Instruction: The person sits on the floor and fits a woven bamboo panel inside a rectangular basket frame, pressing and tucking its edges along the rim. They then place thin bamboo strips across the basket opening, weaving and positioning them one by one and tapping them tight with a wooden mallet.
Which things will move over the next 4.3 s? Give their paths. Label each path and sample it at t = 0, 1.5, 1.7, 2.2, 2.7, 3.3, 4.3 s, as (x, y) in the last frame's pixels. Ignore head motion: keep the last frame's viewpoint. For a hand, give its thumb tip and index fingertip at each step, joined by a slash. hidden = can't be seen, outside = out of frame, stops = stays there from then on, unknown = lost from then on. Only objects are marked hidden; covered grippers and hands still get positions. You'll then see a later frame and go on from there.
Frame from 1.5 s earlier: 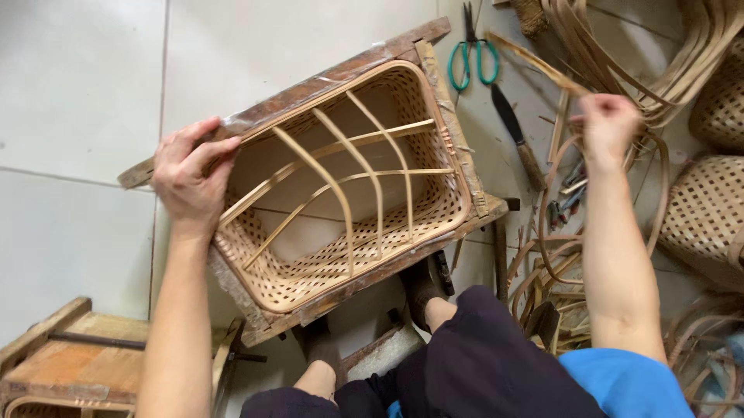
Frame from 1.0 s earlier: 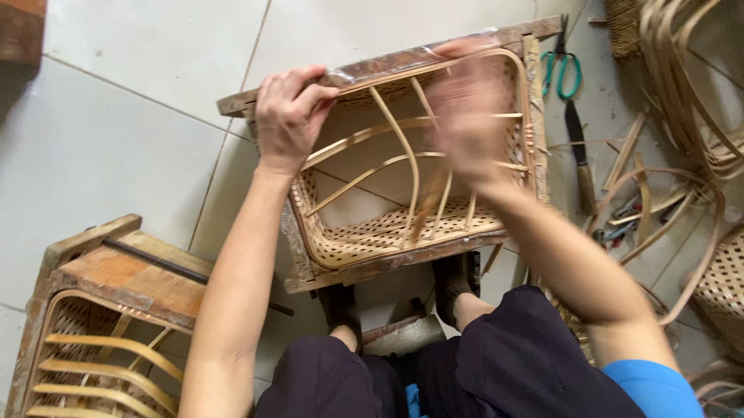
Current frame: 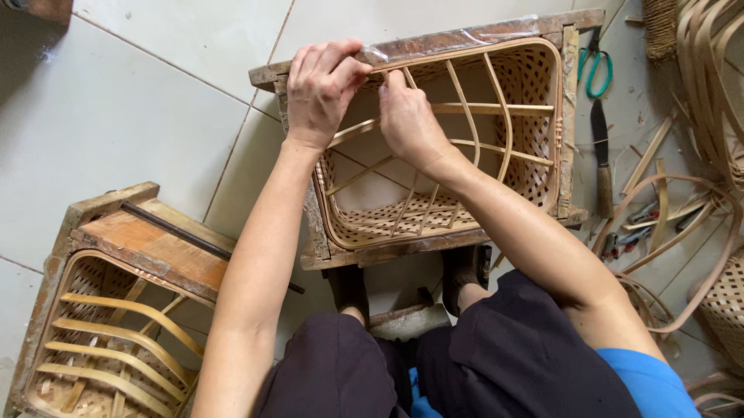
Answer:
woven bamboo basket in wooden frame: (432, 145) (409, 147) (403, 154) (409, 144) (397, 142) (430, 133) (434, 133)
knife with wooden handle: (602, 159) (602, 159) (602, 159) (602, 159) (606, 164) (730, 185) (466, 258)
brownish thin bamboo strip: (405, 163) hidden (589, 177) stops
left hand: (377, 58)/(372, 52) (340, 270)/(350, 252) (331, 270)/(344, 252) (336, 257)/(341, 247) (330, 252)/(336, 242) (355, 246)/(358, 234) (356, 247)/(363, 235)
right hand: (378, 82)/(385, 85) (587, 175)/(605, 157) (551, 227)/(558, 217) (477, 258)/(488, 251) (609, 163)/(618, 155) (674, 196)/(678, 179) (402, 251)/(387, 233)

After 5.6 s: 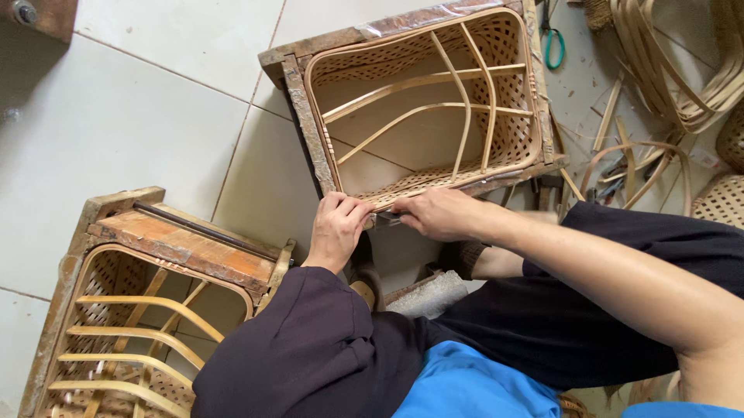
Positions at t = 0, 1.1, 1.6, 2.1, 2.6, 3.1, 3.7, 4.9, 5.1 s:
woven bamboo basket in wooden frame: (421, 110) (417, 113) (415, 113) (409, 115) (393, 132) (403, 135) (404, 131) stops
knife with wooden handle: (465, 218) (457, 265) (549, 225) hidden hidden hidden hidden (524, 199) (524, 199)
brownish thin bamboo strip: (558, 137) (558, 137) (558, 137) (558, 137) (558, 137) (558, 137) (558, 137) (631, 37) (500, 114)
left hand: (367, 216)/(371, 205) (362, 221)/(370, 209) (347, 213)/(349, 211) (393, 210)/(395, 201) (378, 237)/(381, 220) (362, 253)/(364, 233) (368, 246)/(371, 229) (397, 242)/(397, 215) (399, 239)/(399, 214)
right hand: (400, 217)/(393, 210) (390, 240)/(380, 207) (426, 205)/(414, 185) (597, 161)/(602, 160) (480, 180)/(473, 164) (398, 230)/(395, 220) (403, 232)/(392, 217) (617, 28)/(603, 36) (512, 11)/(494, 28)

